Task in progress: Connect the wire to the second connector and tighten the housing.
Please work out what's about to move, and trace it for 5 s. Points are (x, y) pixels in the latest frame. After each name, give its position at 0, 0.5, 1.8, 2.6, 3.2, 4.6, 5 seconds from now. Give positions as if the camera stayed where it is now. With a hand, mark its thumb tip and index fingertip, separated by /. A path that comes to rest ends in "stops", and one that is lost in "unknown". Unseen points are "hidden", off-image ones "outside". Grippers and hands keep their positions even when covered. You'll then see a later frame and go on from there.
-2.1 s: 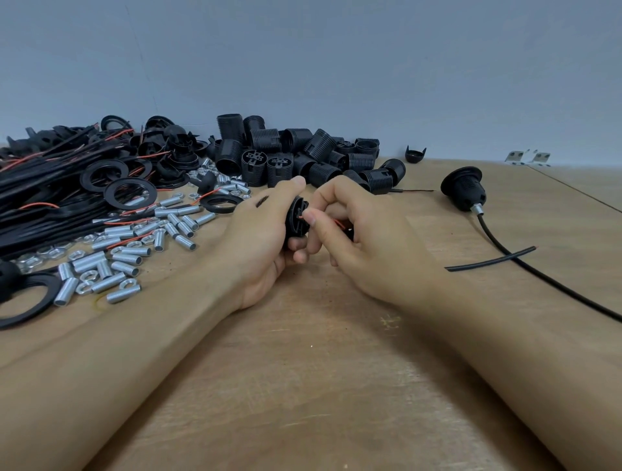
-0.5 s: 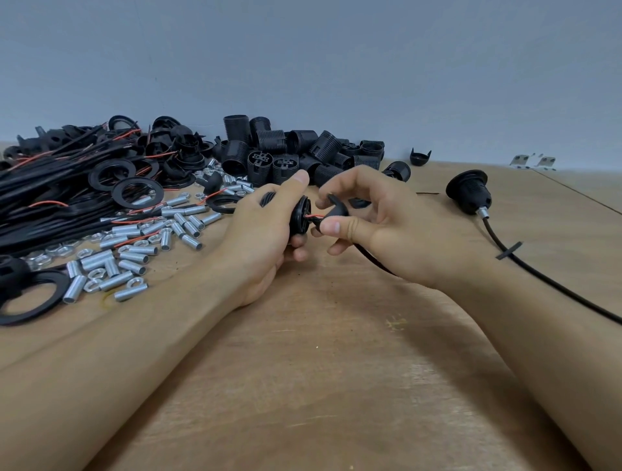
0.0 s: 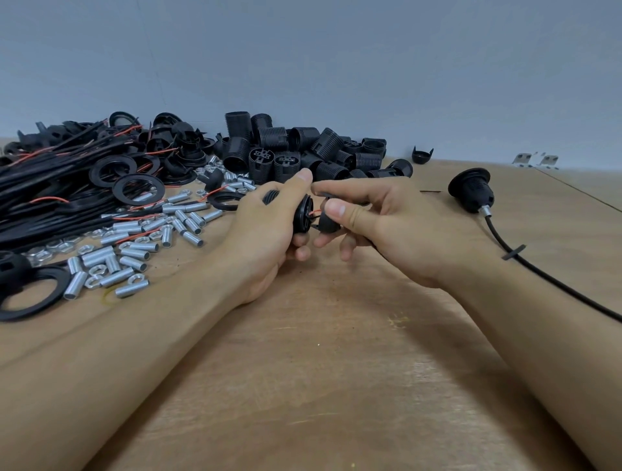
black threaded socket housing: (301, 214) (303, 215) (306, 218) (307, 223) (309, 226) (303, 226) (309, 229)
black socket cap with metal stem: (328, 217) (330, 215) (334, 218) (331, 224) (332, 230) (329, 222) (337, 229)
black cable with red wire: (377, 248) (384, 246) (403, 262) (400, 266) (401, 268) (556, 278) (562, 299)
black plastic shade ring: (226, 200) (226, 200) (226, 200) (226, 200) (226, 200) (226, 200) (251, 197)
left hand: (310, 170)/(318, 194) (313, 172)/(324, 200) (305, 175)/(327, 208) (293, 181)/(306, 219) (294, 181)/(311, 222) (288, 194)/(308, 216) (272, 174)/(263, 186)
right hand: (329, 206)/(305, 189) (329, 202)/(313, 194) (334, 221)/(328, 213) (326, 235)/(327, 224) (327, 237)/(323, 224) (325, 223)/(319, 198) (315, 243)/(311, 210)

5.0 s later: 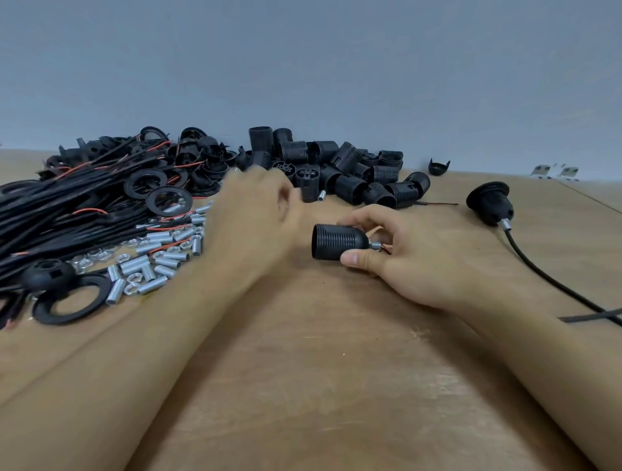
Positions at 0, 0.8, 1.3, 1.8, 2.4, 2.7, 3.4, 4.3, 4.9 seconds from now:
black threaded socket housing: (332, 242) (365, 205) (381, 229) (388, 218) (397, 213) (400, 224) (396, 222) (382, 224) (471, 195)
black socket cap with metal stem: (360, 242) (384, 209) (382, 224) (384, 224) (388, 220) (382, 225) (386, 225) (382, 225) (447, 219)
black cable with red wire: (588, 317) outside outside outside outside outside outside outside (565, 297)
black plastic shade ring: (278, 211) (336, 205) (332, 227) (337, 217) (344, 210) (336, 224) (341, 222) (342, 222) (392, 210)
left hand: (297, 188)/(287, 199) (333, 206)/(329, 202) (331, 190)/(352, 232) (328, 209)/(336, 190) (306, 173)/(326, 178) (343, 204)/(347, 198) (313, 183)/(330, 176) (301, 174)/(328, 166) (311, 213)/(318, 218)
right hand: (338, 256)/(334, 224) (361, 224)/(367, 189) (366, 240)/(359, 210) (353, 239)/(362, 205) (359, 235)/(368, 202) (353, 239)/(358, 206) (355, 238)/(361, 211) (357, 235)/(359, 207) (455, 210)/(459, 176)

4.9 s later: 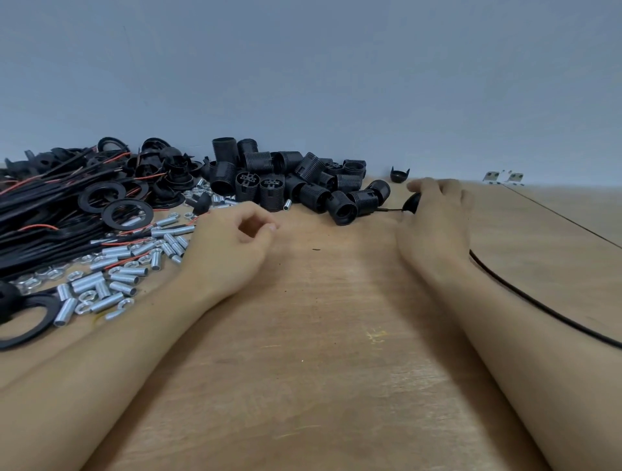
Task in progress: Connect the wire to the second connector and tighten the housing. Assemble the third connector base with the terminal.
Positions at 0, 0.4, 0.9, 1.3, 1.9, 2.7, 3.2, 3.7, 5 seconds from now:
black threaded socket housing: (411, 204) (422, 211) stops
black socket cap with metal stem: (399, 225) (435, 221) stops
black cable with red wire: (490, 294) (455, 276) stops
black plastic shade ring: (350, 218) (381, 210) (416, 201) stops
threaded metal tube: hidden hidden hidden hidden (288, 261) (336, 216) (315, 221) (312, 223) (312, 226)
metal hex nut: hidden hidden hidden hidden (302, 254) (303, 235) (303, 223) stops
left hand: (272, 223)/(280, 227) (197, 222)/(186, 221) (220, 224)/(226, 224) (227, 226)/(231, 227) (293, 269)/(294, 258) (298, 255)/(307, 239) (298, 221)/(296, 209) (292, 225)/(293, 209) (297, 221)/(307, 216)
right hand: (410, 216)/(413, 184) (374, 212)/(369, 199) (366, 214)/(357, 212) (359, 218)/(349, 217) (301, 267)/(295, 246) (333, 221)/(330, 214) (318, 227)/(314, 218) (313, 232)/(311, 225) (316, 232)/(308, 222)

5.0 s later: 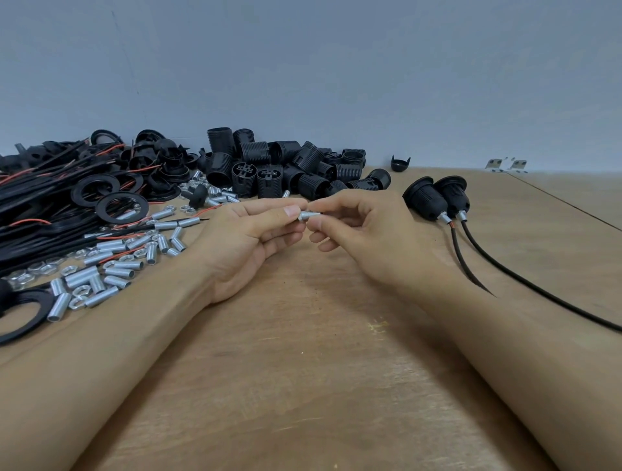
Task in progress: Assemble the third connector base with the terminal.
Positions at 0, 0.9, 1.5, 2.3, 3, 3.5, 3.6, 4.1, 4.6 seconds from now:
left hand: (295, 211)/(305, 206) (295, 211)/(312, 209) (297, 206)/(311, 218) (300, 204)/(311, 217) (294, 210)/(302, 208) (296, 210)/(305, 210) (297, 217)/(306, 207) (301, 215)/(309, 208) (302, 204)/(310, 223)

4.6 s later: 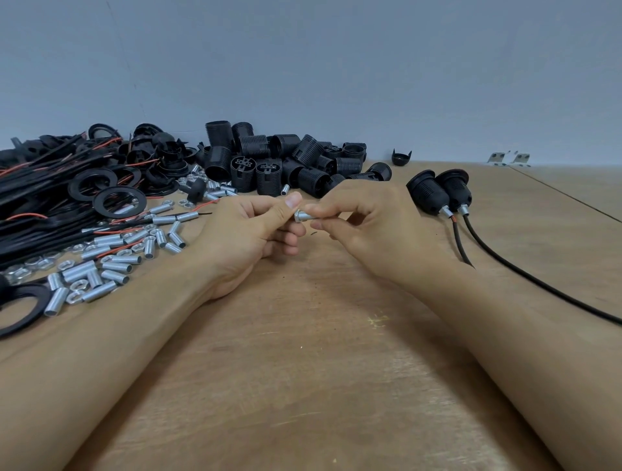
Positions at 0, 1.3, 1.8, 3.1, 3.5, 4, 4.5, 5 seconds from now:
threaded metal tube: (304, 216) (309, 213) (308, 213) (321, 202) stops
metal hex nut: (297, 216) (300, 214) (298, 214) (314, 202) (316, 202) (322, 201) stops
left hand: (301, 197)/(310, 217) (295, 208)/(308, 211) (296, 207)/(311, 214) (275, 206)/(296, 169) (275, 195)/(287, 165) (266, 189)/(286, 165) (215, 206)/(206, 181) (136, 208)/(128, 194)
right hand: (314, 216)/(306, 211) (309, 217)/(307, 213) (308, 217)/(304, 210) (327, 179)/(325, 219) (328, 180)/(325, 220) (329, 178)/(327, 219) (330, 184)/(326, 218) (330, 187)/(325, 220)

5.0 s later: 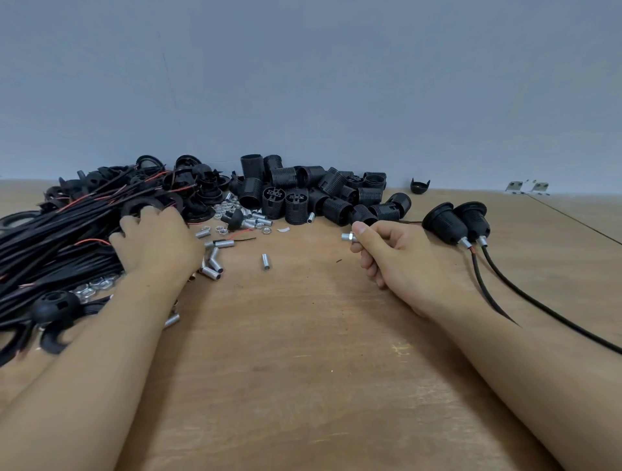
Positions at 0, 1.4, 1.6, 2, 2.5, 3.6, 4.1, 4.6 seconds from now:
black pronged socket cap: hidden hidden (205, 196) (333, 227) (331, 238) stops
left hand: (180, 234)/(172, 221) (206, 212)/(206, 210) (222, 189)/(220, 187) (332, 236)/(324, 208) (330, 236)/(334, 228) (332, 246)/(335, 223) (334, 247)/(337, 224) (335, 249)/(339, 227)
right hand: (356, 221)/(351, 250) (350, 227)/(352, 256) (350, 227)/(351, 254) (352, 236)/(354, 227) (347, 246)/(348, 241) (354, 214)/(352, 245) (363, 209)/(355, 262) (359, 207)/(351, 260)

